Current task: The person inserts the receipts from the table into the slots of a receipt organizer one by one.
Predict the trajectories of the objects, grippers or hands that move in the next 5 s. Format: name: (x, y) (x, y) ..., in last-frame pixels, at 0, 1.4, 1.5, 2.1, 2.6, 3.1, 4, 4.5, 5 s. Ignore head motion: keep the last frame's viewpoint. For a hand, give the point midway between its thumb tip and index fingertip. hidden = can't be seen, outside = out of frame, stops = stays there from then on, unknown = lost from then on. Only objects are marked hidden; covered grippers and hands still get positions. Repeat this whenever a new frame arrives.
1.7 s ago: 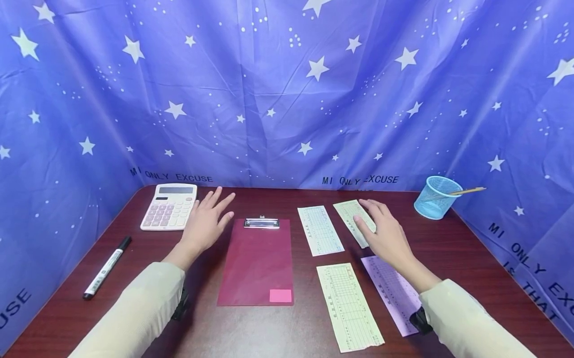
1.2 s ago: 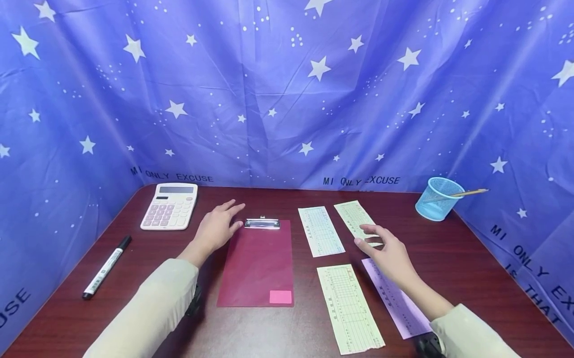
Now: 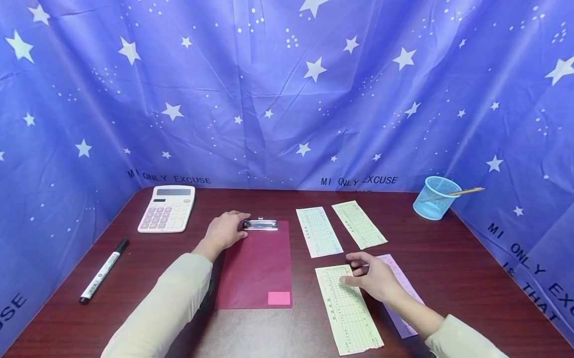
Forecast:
yellow receipt with torn edge: (347, 308) (348, 309) (347, 310) (348, 308) (349, 309) (343, 305) (333, 303) stops
right hand: (349, 271) (346, 282) (345, 281) (340, 277) (343, 282) (341, 275) (341, 279) (346, 279) (346, 280)

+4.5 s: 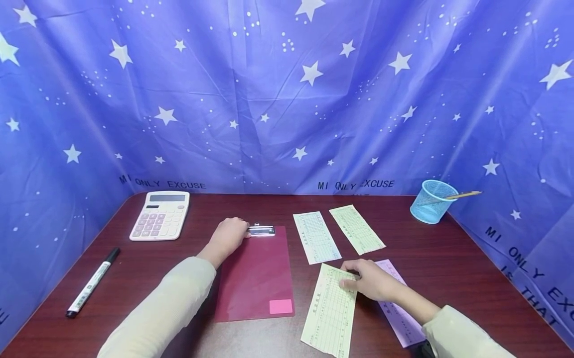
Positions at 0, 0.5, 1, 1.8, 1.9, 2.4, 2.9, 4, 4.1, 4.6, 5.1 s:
dark red clipboard: (256, 272) (256, 273) (256, 274) (258, 274) (258, 273) (264, 272) (271, 272) (281, 274) stops
yellow receipt with torn edge: (330, 310) (331, 309) (331, 309) (333, 304) (336, 302) (330, 256) (315, 238) (283, 254) (280, 256) stops
left hand: (249, 236) (252, 232) (253, 233) (251, 235) (252, 236) (250, 236) (254, 236) (260, 236) (259, 236) (260, 237) (263, 229)
right hand: (345, 286) (345, 287) (345, 287) (350, 277) (353, 272) (358, 239) (343, 231) (312, 246) (311, 247) (309, 249) (306, 247)

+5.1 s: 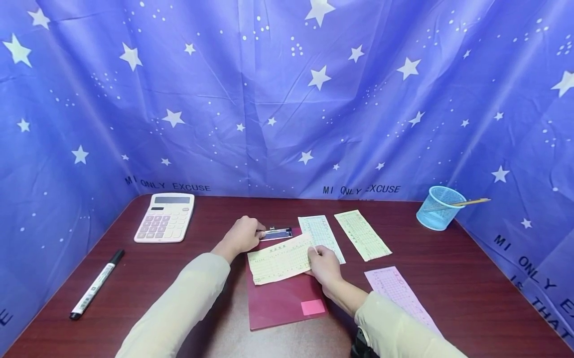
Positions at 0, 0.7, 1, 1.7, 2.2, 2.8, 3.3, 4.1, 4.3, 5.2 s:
yellow receipt with torn edge: (282, 259) (278, 254) (275, 250) stops
right hand: (311, 252) (310, 249) (307, 245) (305, 243) (302, 241) (301, 244) (299, 249) (297, 251) (295, 252) (301, 255)

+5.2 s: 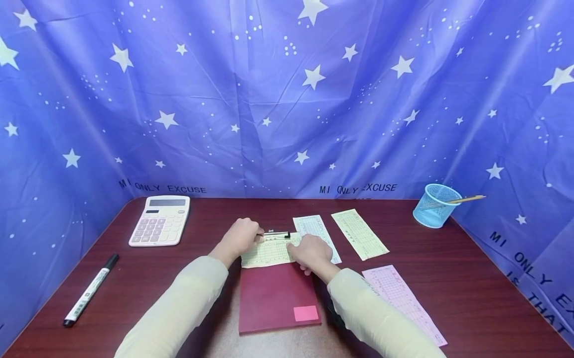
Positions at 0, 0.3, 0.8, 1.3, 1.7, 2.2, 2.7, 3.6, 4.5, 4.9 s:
dark red clipboard: (276, 281) (276, 282) (276, 282) (276, 282) (275, 282) (267, 283) (259, 282) stops
yellow receipt with torn edge: (272, 251) (272, 252) (273, 254) (272, 250) (271, 249) (263, 250) (256, 250) stops
left hand: (265, 240) (265, 239) (264, 240) (265, 241) (264, 241) (257, 240) (249, 241) stops
right hand: (299, 255) (299, 255) (302, 243) (301, 249) (300, 250) (292, 250) (285, 251) (297, 239) (371, 246) (397, 261)

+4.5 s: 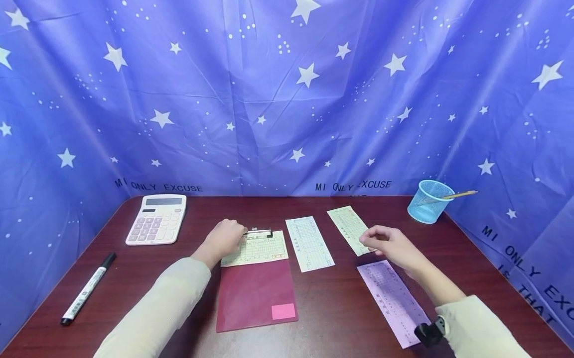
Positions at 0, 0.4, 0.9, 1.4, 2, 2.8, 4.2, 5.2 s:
right hand: (365, 242) (391, 256) (413, 282) (417, 301) (411, 297) (394, 270) (393, 275) (403, 271)

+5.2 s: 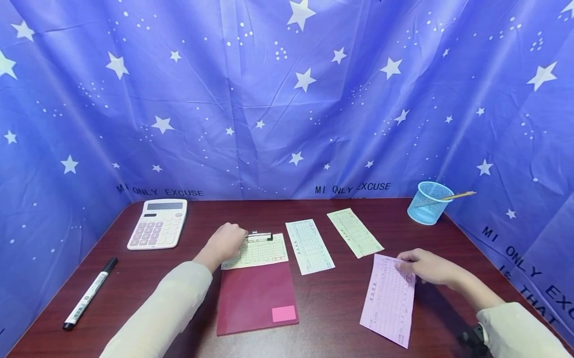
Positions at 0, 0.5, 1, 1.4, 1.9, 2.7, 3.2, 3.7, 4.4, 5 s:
pink receipt: (389, 299) (393, 288) (366, 274) (331, 261) (295, 258) (262, 258) (256, 259) (255, 255) (254, 250) (254, 251)
right hand: (403, 273) (406, 257) (387, 248) (357, 239) (323, 239) (292, 246) (285, 248) (286, 249) (286, 245) (285, 244)

